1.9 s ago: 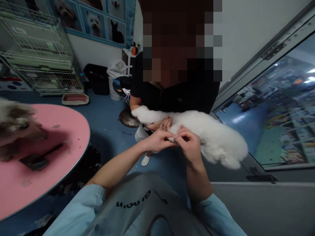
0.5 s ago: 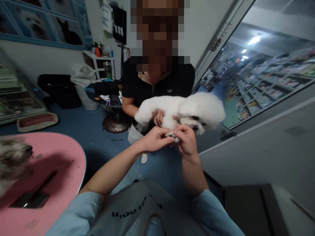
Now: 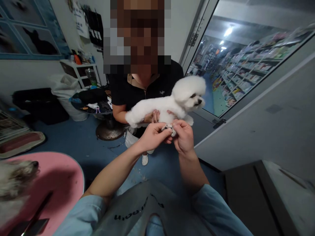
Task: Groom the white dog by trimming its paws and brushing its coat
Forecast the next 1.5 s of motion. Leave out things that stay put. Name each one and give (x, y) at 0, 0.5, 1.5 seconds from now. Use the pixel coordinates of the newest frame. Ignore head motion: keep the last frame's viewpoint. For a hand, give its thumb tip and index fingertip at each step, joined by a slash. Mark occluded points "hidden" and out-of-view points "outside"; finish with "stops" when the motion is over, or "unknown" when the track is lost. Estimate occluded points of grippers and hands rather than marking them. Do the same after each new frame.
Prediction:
left hand: (174, 130)/(172, 135) (170, 138)/(169, 143) (149, 147)/(146, 147)
right hand: (173, 123)/(174, 128) (171, 135)/(172, 137) (141, 180)/(142, 163)

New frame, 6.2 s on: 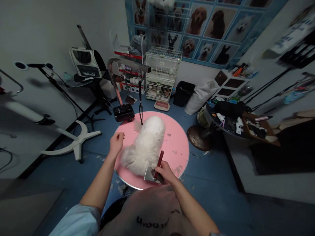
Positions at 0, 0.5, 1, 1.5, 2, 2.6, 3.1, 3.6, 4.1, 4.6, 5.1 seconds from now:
slicker brush with red handle: (156, 170) (151, 179) (170, 142) (175, 153) (157, 146) (169, 146) (146, 152) (147, 148) (142, 151) (137, 154) (144, 152)
left hand: (128, 131)/(129, 131) (149, 160)/(141, 149) (149, 163)/(138, 151) (150, 161)/(149, 153) (139, 164)/(144, 163) (131, 161)/(137, 161) (134, 162)/(137, 162) (132, 161)/(137, 161) (131, 162)/(135, 162) stops
right hand: (153, 168)/(152, 167) (152, 182)/(152, 180) (163, 145)/(162, 145) (174, 152)/(175, 152) (159, 150)/(159, 149) (156, 148)/(155, 147) (145, 153)/(147, 150) (148, 149)/(150, 147) (146, 150)/(147, 147) (142, 152)/(144, 149) (148, 150)/(150, 147)

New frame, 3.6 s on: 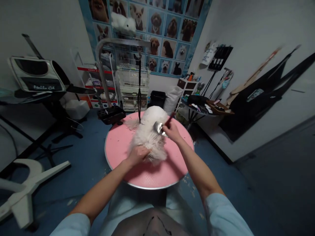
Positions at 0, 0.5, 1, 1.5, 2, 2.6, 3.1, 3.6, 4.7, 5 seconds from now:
slicker brush with red handle: (162, 127) (158, 132) (154, 137) (161, 132) (167, 130) (162, 144) (174, 139) (185, 140) (184, 151) (184, 151)
left hand: (147, 153)/(152, 152) (147, 153)/(151, 152) (149, 153)/(153, 152) (149, 153)/(153, 153) (149, 155)/(153, 153) (149, 155)/(152, 155) (153, 156)/(157, 155) (154, 155)/(156, 157) (166, 141)/(166, 144) (165, 142)/(164, 145)
right hand: (163, 128)/(163, 127) (161, 130)/(161, 128) (159, 133)/(159, 131) (164, 129)/(164, 126) (166, 130)/(166, 128) (170, 137)/(171, 136) (173, 139)/(174, 138) (180, 140)/(181, 140) (164, 146)/(164, 146) (168, 145)/(168, 144)

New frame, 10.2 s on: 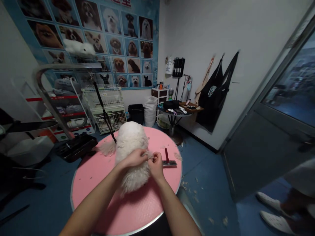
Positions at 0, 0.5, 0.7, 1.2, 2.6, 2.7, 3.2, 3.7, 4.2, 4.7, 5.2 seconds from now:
slicker brush with red handle: (168, 161) (168, 161) (168, 161) (168, 161) (155, 152) (173, 139) (161, 146) (156, 145) (150, 153) (151, 147) (162, 138)
left hand: (146, 156)/(146, 159) (148, 155)/(147, 157) (149, 154)/(147, 157) (152, 151)/(152, 153) (146, 163)/(147, 164) (145, 162)/(146, 164) (143, 163)/(143, 167) (142, 166)/(141, 171) (140, 167)/(142, 170) (140, 170)/(140, 175) (134, 173)/(136, 178)
right hand: (149, 159)/(153, 155) (151, 155)/(152, 155) (157, 153)/(157, 154) (164, 146)/(164, 148) (164, 148)/(164, 147) (168, 143)/(169, 142) (167, 145)/(168, 145) (163, 146)/(164, 145) (161, 145)/(162, 144) (157, 143)/(158, 141) (158, 140)/(158, 140)

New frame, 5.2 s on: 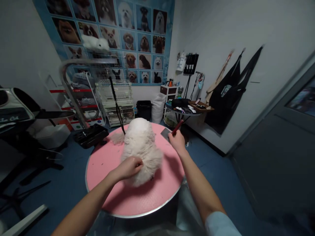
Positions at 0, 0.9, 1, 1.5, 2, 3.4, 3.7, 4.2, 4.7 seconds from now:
slicker brush with red handle: (171, 132) (157, 148) (169, 140) (159, 149) (166, 147) (156, 146) (156, 145) (165, 132) (183, 128)
shaggy off-white dog: (141, 149) (140, 146) (140, 144) (139, 145) (138, 148) (140, 146) (144, 146) (148, 146) (150, 147)
left hand: (141, 164)/(142, 168) (143, 161)/(145, 163) (142, 162)/(146, 163) (142, 163)/(145, 163) (139, 165)/(143, 165) (139, 151)/(139, 152) (152, 157)/(147, 151) (158, 156)/(153, 152) (154, 153)/(155, 153)
right hand: (164, 135)/(165, 135) (165, 143)/(165, 143) (166, 143)/(167, 143) (163, 148)/(163, 148) (163, 147)/(164, 147) (162, 141)/(163, 141) (164, 137)/(166, 136) (167, 130)/(168, 128) (178, 130)/(180, 130)

